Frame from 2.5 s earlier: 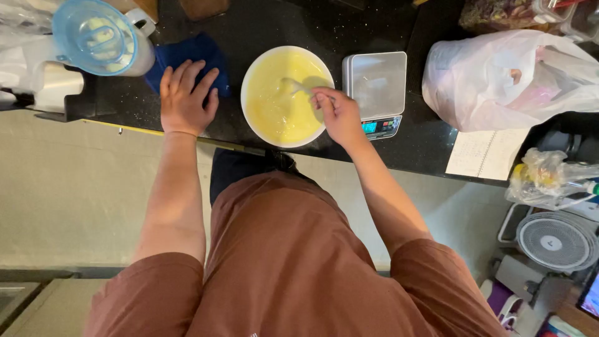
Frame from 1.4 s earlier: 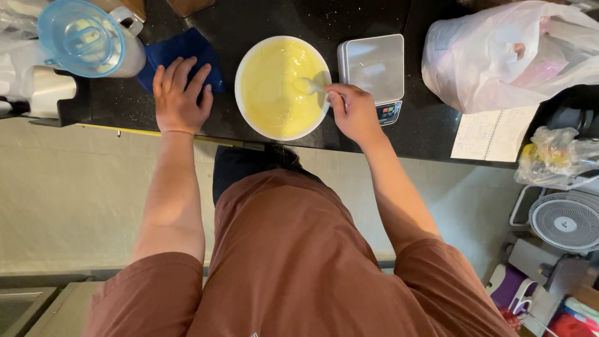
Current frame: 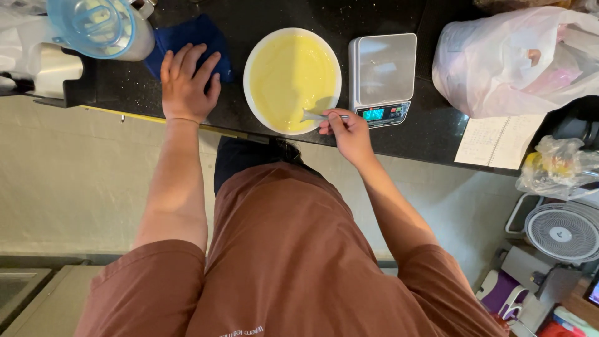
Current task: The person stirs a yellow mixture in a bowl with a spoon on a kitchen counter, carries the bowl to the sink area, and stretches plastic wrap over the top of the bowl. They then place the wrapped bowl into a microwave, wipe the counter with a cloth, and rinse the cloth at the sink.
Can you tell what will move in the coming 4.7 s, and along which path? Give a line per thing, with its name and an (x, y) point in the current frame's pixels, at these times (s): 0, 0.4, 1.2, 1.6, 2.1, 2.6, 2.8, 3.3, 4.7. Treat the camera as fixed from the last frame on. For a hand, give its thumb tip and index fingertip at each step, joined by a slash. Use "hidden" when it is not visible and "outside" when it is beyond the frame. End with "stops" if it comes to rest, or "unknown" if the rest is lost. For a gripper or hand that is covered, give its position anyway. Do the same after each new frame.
metal spoon: (316, 117) (314, 95) (272, 96) (285, 60) (281, 65) (317, 40) (334, 54) (329, 106) (299, 123)
right hand: (332, 114)/(325, 114) (328, 117)/(325, 108) (299, 116)/(278, 109) (312, 87)/(291, 75) (317, 79)/(292, 75) (351, 56)/(332, 50) (357, 78)/(347, 65) (343, 113)/(339, 108) (311, 123)/(305, 121)

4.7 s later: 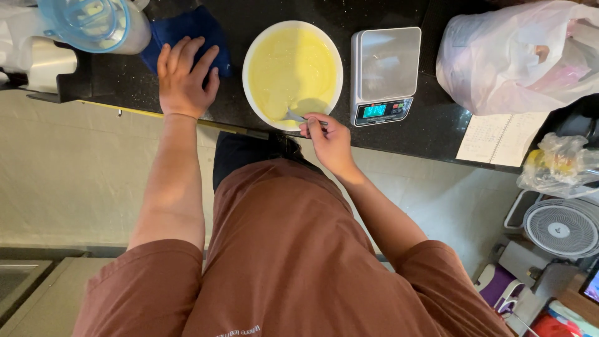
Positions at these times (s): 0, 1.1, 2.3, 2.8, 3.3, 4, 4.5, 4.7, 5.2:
metal spoon: (299, 119) (320, 118) (247, 81) (293, 27) (323, 90) (317, 78) (321, 80) (308, 91) (328, 82)
right hand: (311, 120)/(305, 117) (331, 125)/(328, 120) (240, 48)/(250, 68) outside/(312, 11) (348, 78)/(338, 86) (334, 92)/(328, 83) (340, 90)/(333, 84) (323, 98)/(317, 93) (344, 89)/(338, 87)

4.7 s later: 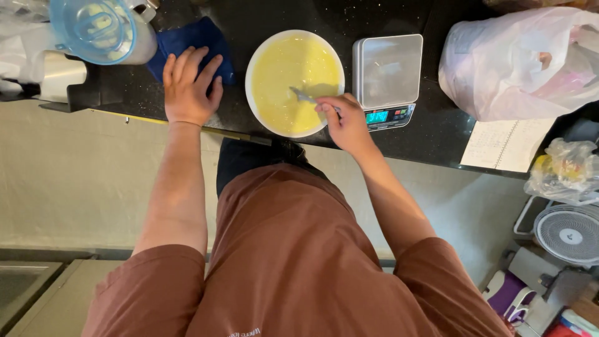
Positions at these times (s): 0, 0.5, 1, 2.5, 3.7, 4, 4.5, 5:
metal spoon: (309, 98) (329, 90) (315, 95) (320, 71) (332, 103) stops
right hand: (324, 105)/(318, 100) (345, 96)/(339, 94) (331, 103)/(324, 100) (335, 95)/(329, 85) (343, 139)/(343, 126) stops

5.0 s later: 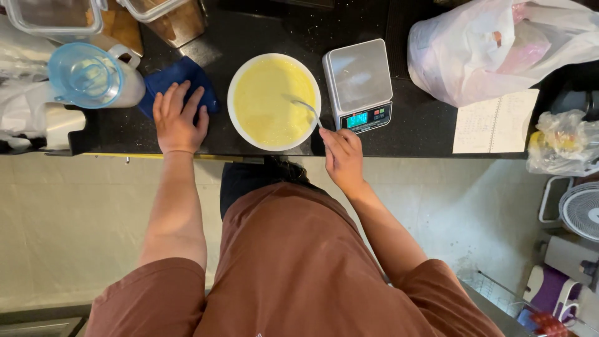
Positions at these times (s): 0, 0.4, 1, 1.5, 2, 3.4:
metal spoon: (310, 109) (305, 112) (308, 33) outside outside outside
left hand: (203, 108)/(202, 90) (204, 108)/(203, 89) (201, 103)/(199, 84) (202, 103)/(199, 84) (202, 101)/(200, 83) outside
right hand: (327, 143)/(321, 130) (332, 117)/(325, 113) (347, 12)/(336, 17) outside (326, 98)/(320, 106) (240, 255)/(240, 251)

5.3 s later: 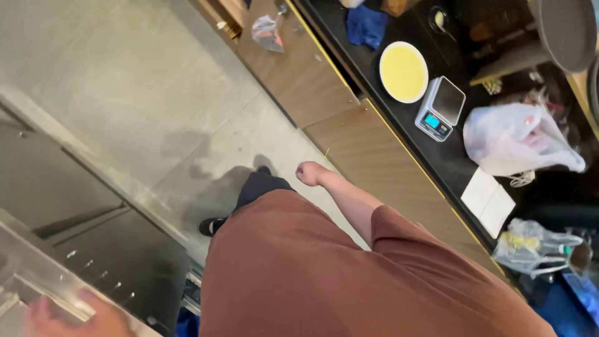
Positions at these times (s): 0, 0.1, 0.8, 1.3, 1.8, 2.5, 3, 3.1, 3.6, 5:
white bowl of yellow mixture: (403, 72) (403, 72) (403, 72) (411, 73) (411, 72) (397, 61) (325, 64) (305, 70) (181, 143) outside
left hand: (114, 274)/(91, 274) (162, 232)/(145, 227) (387, 79)/(382, 71) (394, 59)/(397, 54) (395, 60)/(396, 53) (378, 57)/(376, 47) (302, 79)/(295, 66) (281, 90)/(271, 78) (173, 190)/(154, 184) outside
right hand: (300, 176)/(299, 175) (305, 171)/(305, 170) (421, 110)/(416, 109) (429, 96)/(424, 91) (428, 94)/(425, 89) (422, 79)/(418, 74) (363, 68)/(356, 62) (344, 70)/(336, 65) (219, 115)/(207, 112) outside

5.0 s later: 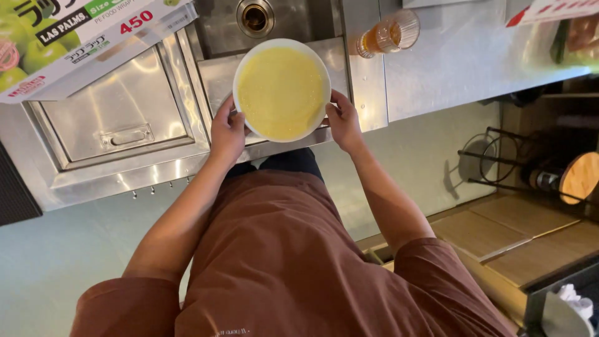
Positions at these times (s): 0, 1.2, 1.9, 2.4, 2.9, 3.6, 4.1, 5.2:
plastic wrap box with green apple print: (84, 39) (84, 39) (104, 19) (126, 84) (129, 162) outside outside (112, 165)
left hand: (241, 114)/(236, 93) (231, 124)/(212, 130) unknown
right hand: (328, 105)/(325, 91) (325, 64)/(317, 55) outside outside (219, 64)/(205, 41) (175, 272)/(168, 260) (184, 323)/(178, 311) outside

